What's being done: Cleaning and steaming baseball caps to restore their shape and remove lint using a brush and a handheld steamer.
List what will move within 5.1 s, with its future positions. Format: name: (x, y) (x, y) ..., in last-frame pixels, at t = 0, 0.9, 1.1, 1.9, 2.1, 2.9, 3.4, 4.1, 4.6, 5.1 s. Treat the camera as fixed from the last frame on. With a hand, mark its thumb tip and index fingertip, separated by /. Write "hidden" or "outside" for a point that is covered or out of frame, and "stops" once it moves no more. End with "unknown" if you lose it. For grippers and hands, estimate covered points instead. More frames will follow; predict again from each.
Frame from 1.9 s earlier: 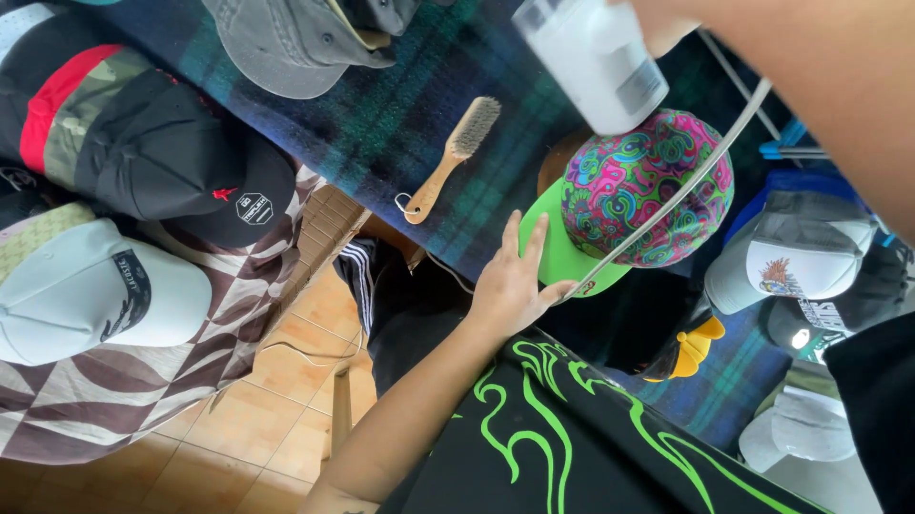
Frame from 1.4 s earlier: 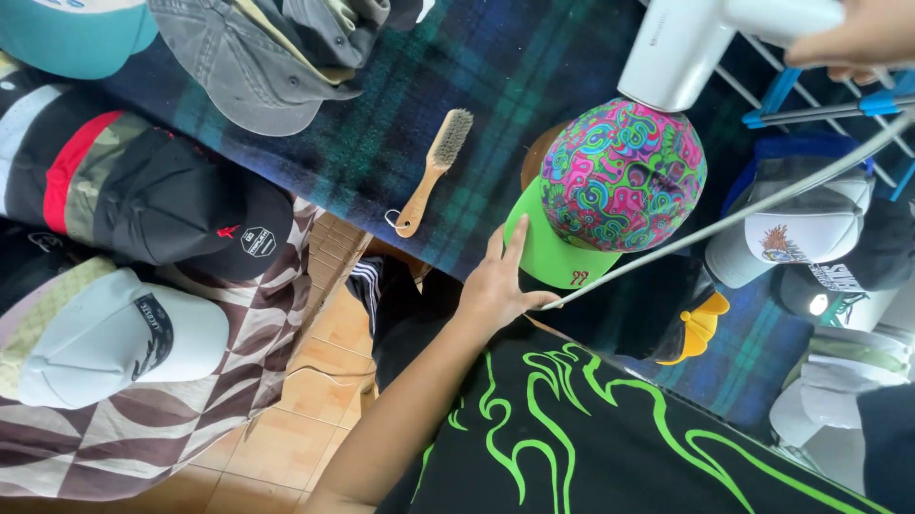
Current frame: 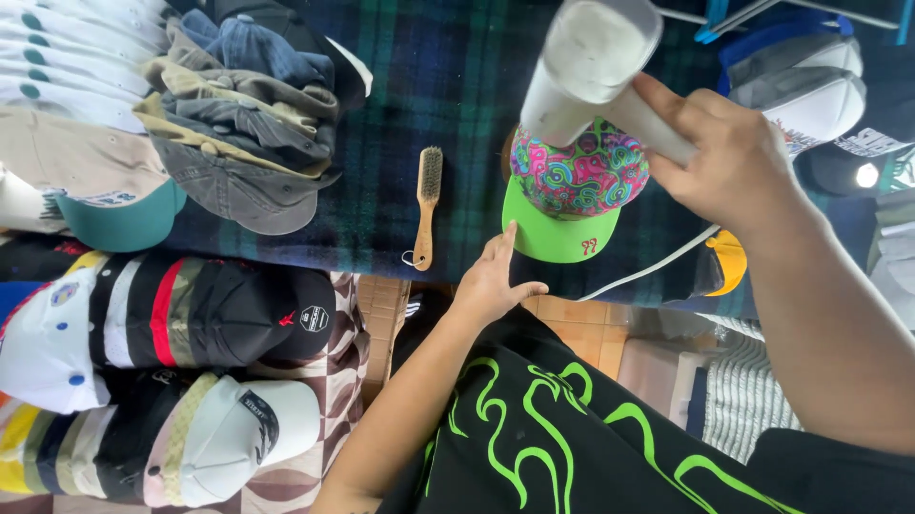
white handheld steamer: (589, 74) (663, 145) (624, 99) (692, 187) (742, 164) (696, 210) (717, 149) (626, 269) (514, 260) (472, 210)
pink swirl-patterned cap with green brim: (572, 183) (572, 183) (572, 183) (572, 183) (572, 183) (583, 159) (587, 159) (570, 158) (580, 164) (580, 164)
left hand: (547, 285)/(508, 221) (530, 261)/(503, 219) (530, 261)/(503, 218) (515, 242)/(490, 216) (523, 220)/(505, 197) (522, 219)/(506, 203) (527, 217)/(508, 205) (515, 225)/(505, 210) (543, 267)/(527, 221) (445, 212)/(452, 182)
right hand: (655, 155)/(644, 76) (641, 233)/(690, 174) (644, 172)/(682, 97) (649, 263)/(708, 234) (694, 243)/(757, 204) (676, 269)/(696, 238) (720, 206)/(715, 181) (577, 314)/(588, 292) (493, 281)/(479, 269) (454, 259)/(474, 239)

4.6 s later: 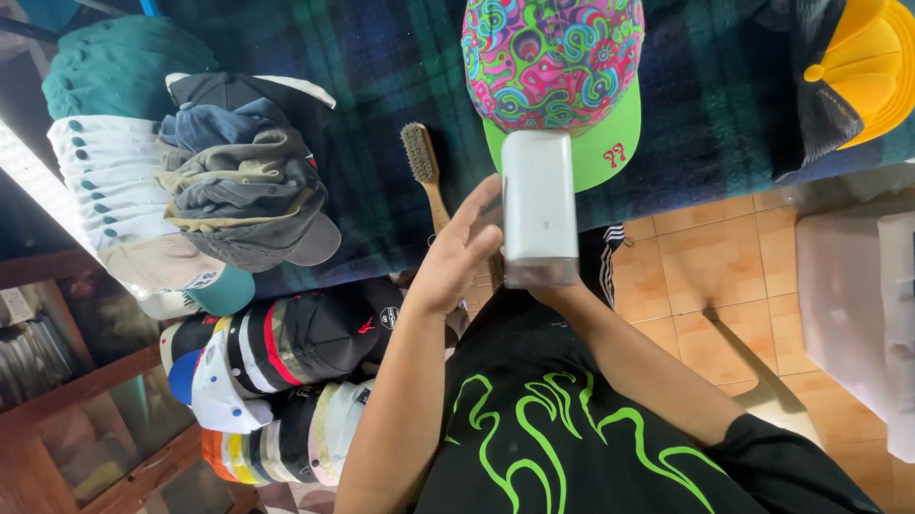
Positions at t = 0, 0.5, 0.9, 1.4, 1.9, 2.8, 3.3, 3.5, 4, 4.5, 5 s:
white handheld steamer: (539, 207) (455, 183) (572, 205) (724, 150) (702, 129) (714, 110) (588, 232) (540, 234) (440, 207) (525, 230) (685, 168)
left hand: (501, 230)/(494, 175) (406, 203)/(414, 164) (538, 242)/(525, 180) (502, 191)/(525, 187) (510, 167)/(539, 162) (512, 166)/(539, 165) (514, 165)/(543, 164) (510, 184)/(543, 180) (483, 190)/(524, 180) (489, 187)/(537, 185) (514, 177)/(539, 180)
right hand: (519, 239)/(507, 229) (468, 233)/(477, 206) (568, 243)/(580, 216) (681, 205)/(685, 223) (682, 186)/(681, 206) (696, 159)/(697, 156) (598, 250)/(622, 250) (562, 273)/(596, 247) (472, 241)/(503, 205) (537, 259)/(570, 236) (656, 206)/(664, 208)

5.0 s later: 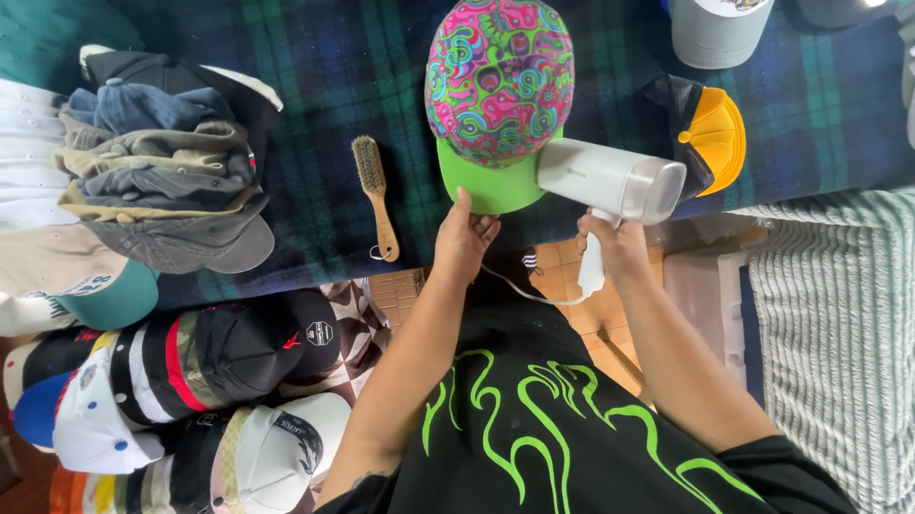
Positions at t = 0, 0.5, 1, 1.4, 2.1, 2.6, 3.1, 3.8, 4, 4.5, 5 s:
white handheld steamer: (608, 186) (621, 161) (661, 110) outside (590, 8) stops
pink swirl-patterned cap with green brim: (499, 103) (488, 104) (484, 111) (486, 110) (490, 112) (495, 106) (510, 63) (719, 151) (783, 241) outside outside
left hand: (460, 189)/(478, 195) (471, 187)/(490, 191) (468, 188)/(485, 194) (480, 190)/(485, 196) (440, 190)/(439, 185) (469, 181)/(468, 186) (471, 171)/(466, 156) (582, 130)/(587, 112) (767, 165)/(777, 117) outside outside
right hand: (579, 221)/(586, 223) (601, 199)/(605, 215) (643, 149)/(645, 149) (603, 5)/(592, 20) (586, 122)/(581, 103) (547, 172)/(545, 173) (579, 155)/(577, 141) (761, 252)/(761, 228) (900, 314)/(879, 303) outside outside

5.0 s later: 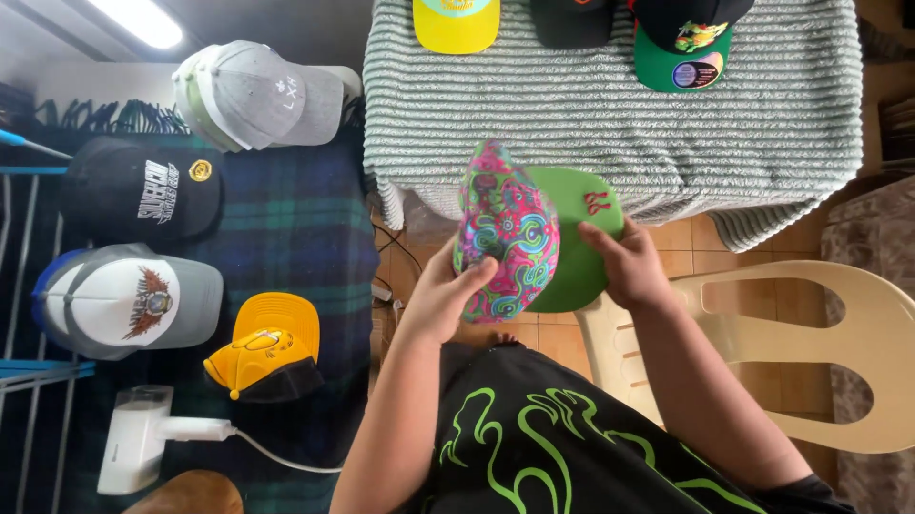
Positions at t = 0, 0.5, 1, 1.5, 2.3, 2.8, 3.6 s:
pink swirl-patterned cap with green brim: (532, 238) (502, 161) (585, 112) (697, 59) (695, 43) (696, 24) (696, 24)
left hand: (503, 264)/(505, 230) (472, 138)/(477, 155) (543, 46)/(566, 57) outside outside outside outside
right hand: (571, 222)/(581, 219) (538, 151)/(552, 160) (630, 118)/(633, 129) (719, 95)/(736, 89) (698, 83)/(696, 102) (745, 44)/(747, 56) outside

